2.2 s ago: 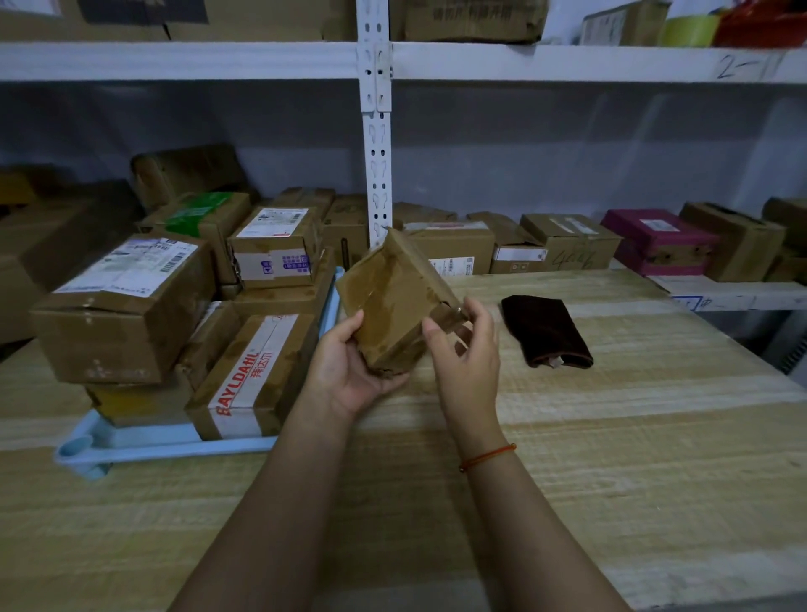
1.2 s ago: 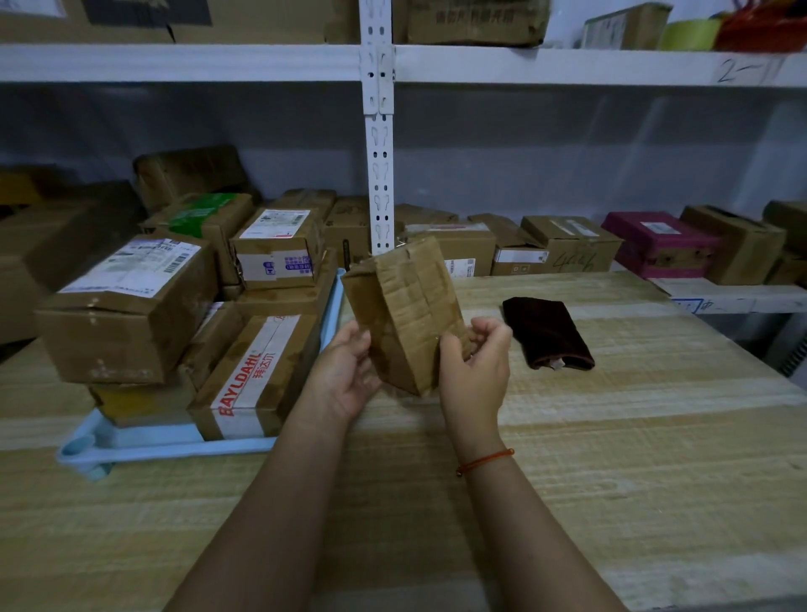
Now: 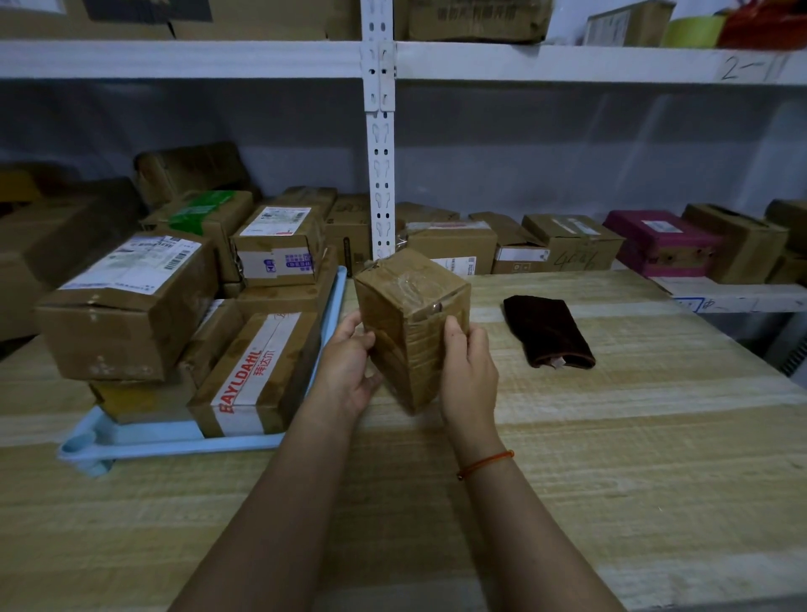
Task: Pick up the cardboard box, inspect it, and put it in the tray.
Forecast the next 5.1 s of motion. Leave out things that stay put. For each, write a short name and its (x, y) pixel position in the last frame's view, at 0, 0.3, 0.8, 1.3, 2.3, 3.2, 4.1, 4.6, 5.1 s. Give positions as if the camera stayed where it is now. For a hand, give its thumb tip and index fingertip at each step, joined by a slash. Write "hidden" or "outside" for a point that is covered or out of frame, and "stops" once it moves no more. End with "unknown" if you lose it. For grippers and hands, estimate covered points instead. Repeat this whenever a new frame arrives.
small taped cardboard box with shipping label: (412, 324) (412, 332) (406, 331) (400, 313) (419, 306) (357, 316) (253, 321) stops
left hand: (371, 333)/(371, 305) (375, 329)/(379, 308) (381, 309)/(403, 323) (381, 309)/(414, 324) (413, 314)/(391, 316) (309, 271)/(330, 280) (183, 349)/(219, 341) (188, 351)/(203, 340) (181, 363)/(203, 341)
right hand: (450, 318)/(442, 329) (438, 315)/(443, 320) (420, 324)/(430, 311) (404, 343)/(428, 295) (382, 357)/(475, 304) (385, 291)/(390, 301) (294, 285)/(310, 309) (302, 300)/(290, 317) (333, 308)/(300, 333)

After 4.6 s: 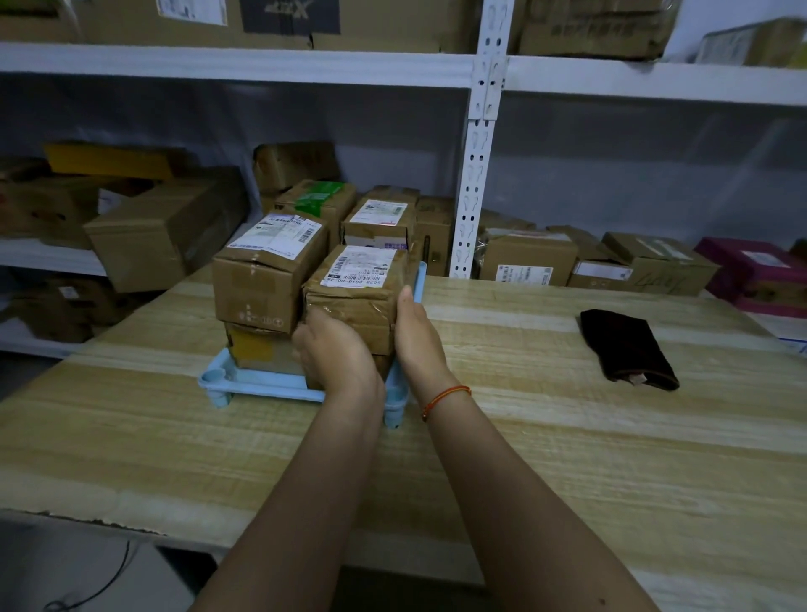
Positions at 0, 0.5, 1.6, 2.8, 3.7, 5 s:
small taped cardboard box with shipping label: (358, 297) (359, 296) (357, 297) (384, 180) (383, 190) (383, 190)
long cardboard box with red-lettered white tape: (382, 367) (382, 367) (382, 367) (382, 367) (382, 367) (386, 290)
left hand: (314, 311)/(318, 306) (304, 321)/(317, 307) (280, 328)/(289, 320) (353, 199)/(362, 195) (363, 238)/(378, 239) (376, 309)/(332, 298)
right hand: (408, 281)/(388, 298) (429, 293)/(394, 313) (405, 283)/(386, 314) (406, 159)/(404, 187) (414, 212)/(422, 226) (409, 294)/(404, 298)

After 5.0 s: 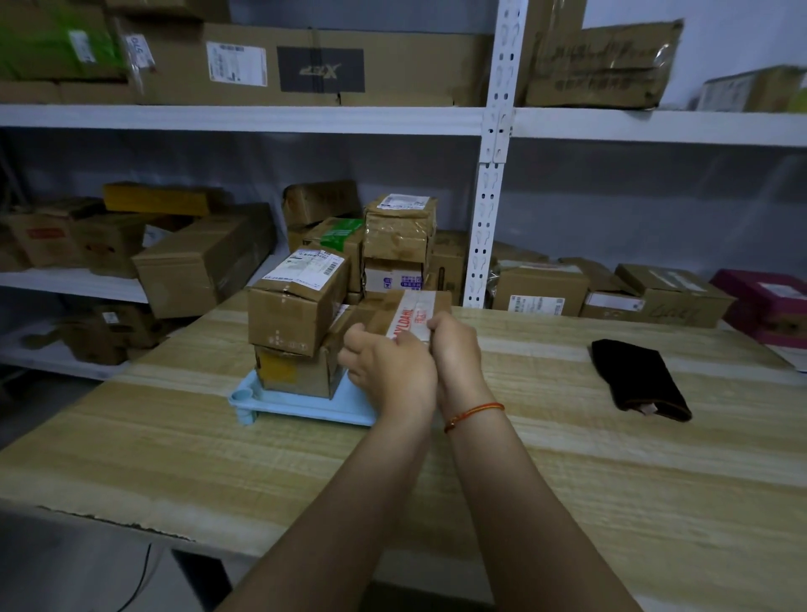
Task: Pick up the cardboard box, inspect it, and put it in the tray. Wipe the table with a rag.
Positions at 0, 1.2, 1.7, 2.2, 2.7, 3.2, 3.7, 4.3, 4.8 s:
long cardboard box with red-lettered white tape: (401, 318) (320, 196) (335, 218) stops
dark brown rag: (638, 379) (638, 379) (638, 379) (638, 379) (638, 379) (636, 366) (590, 368) (562, 371) (538, 433)
left hand: (392, 335)/(352, 324) (298, 188)/(297, 183) (307, 199)/(296, 204) (324, 168)/(306, 170) (495, 287)/(512, 294) (555, 355)/(542, 335) (555, 361)/(566, 356) (521, 348)/(523, 339) (499, 364)/(506, 370)
right hand: (422, 322)/(418, 325) (336, 226)/(335, 219) (358, 258)/(346, 267) (381, 261)/(364, 267) (533, 314)/(520, 322) (618, 387)/(631, 364) (602, 358)/(594, 354) (608, 362)/(598, 367) (513, 431)/(513, 394)

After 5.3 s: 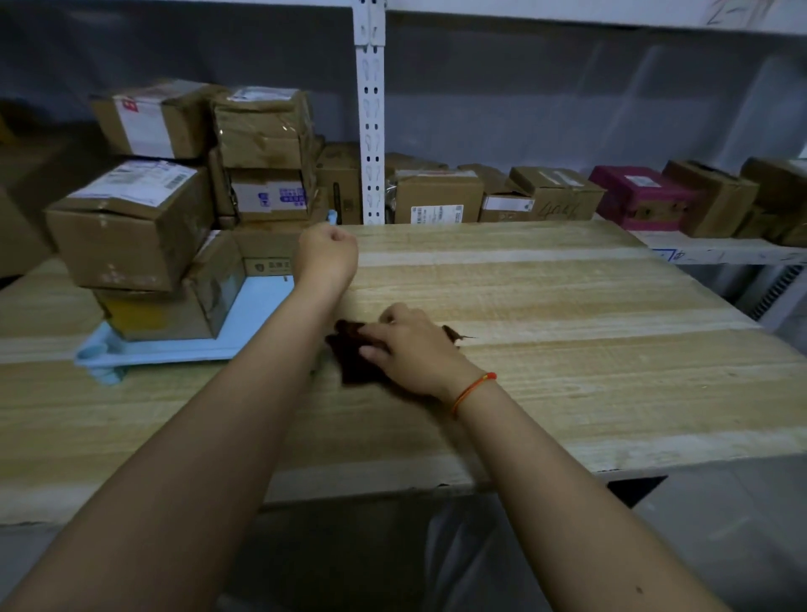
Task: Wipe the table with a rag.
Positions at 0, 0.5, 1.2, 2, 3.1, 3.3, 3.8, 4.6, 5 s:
dark brown rag: (372, 356) (373, 371) (389, 294) (384, 236) (560, 248) (500, 250) (424, 293) (589, 304) (472, 288)
left hand: (344, 235)/(357, 239) (354, 248)/(367, 248) (340, 247)/(351, 253) (373, 232)/(383, 239) (413, 234)/(422, 240) (411, 237)/(424, 241) (386, 238)/(396, 244) (375, 249)/(387, 246) (372, 253)/(385, 246)
right hand: (361, 346)/(355, 329) (352, 379)/(341, 349) (343, 294)/(339, 279) (363, 234)/(366, 228) (540, 241)/(547, 236) (484, 242)/(491, 243) (369, 283)/(370, 286) (580, 300)/(590, 302) (457, 280)/(466, 282)

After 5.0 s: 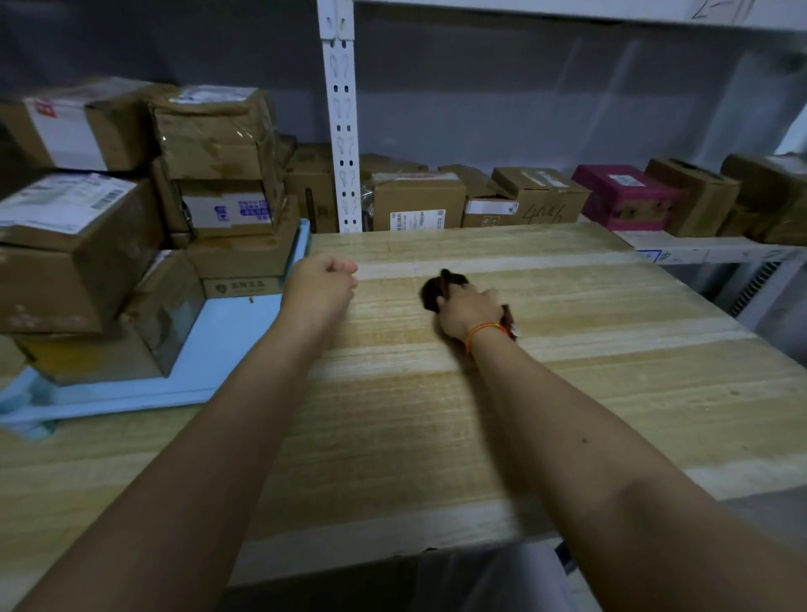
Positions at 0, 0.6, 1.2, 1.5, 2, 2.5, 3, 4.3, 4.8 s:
dark brown rag: (456, 303) (331, 350) (319, 436) (254, 478) (233, 452) (327, 459) (507, 403) (473, 337) (453, 318)
left hand: (343, 275)/(358, 267) (254, 288)/(273, 276) (232, 324)/(259, 307) (147, 345)/(178, 325) (95, 361)/(123, 340) (229, 343)/(255, 325) (345, 357)/(370, 340) (424, 298)/(437, 289) (396, 276)/(386, 282)
right hand: (440, 295)/(450, 295) (314, 350)/(300, 349) (288, 443)/(282, 428) (194, 494)/(206, 454) (173, 451)/(188, 430) (295, 467)/(308, 440) (494, 391)/(501, 377) (465, 338)/(468, 330) (455, 268)/(428, 291)

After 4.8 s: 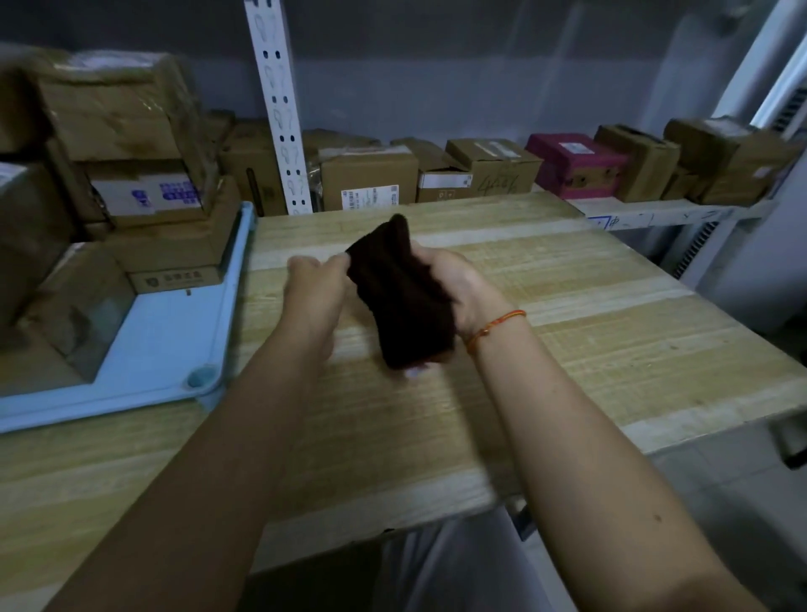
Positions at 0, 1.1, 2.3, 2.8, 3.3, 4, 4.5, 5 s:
dark brown rag: (403, 297) (388, 272) (377, 255) (381, 241) (379, 243) (406, 240) (422, 329) (410, 371)
left hand: (340, 256)/(332, 263) (327, 192)/(356, 200) (341, 214)/(345, 205) (346, 200)/(341, 197) (303, 218)/(336, 211) (364, 220)/(353, 205) (365, 268)/(381, 266) (341, 286)/(330, 260)
right hand: (402, 244)/(377, 270) (426, 209)/(416, 209) (439, 117)/(429, 142) (406, 182)/(399, 175) (395, 207)/(384, 200) (438, 152)/(447, 172) (457, 243)/(487, 242) (360, 336)/(376, 303)

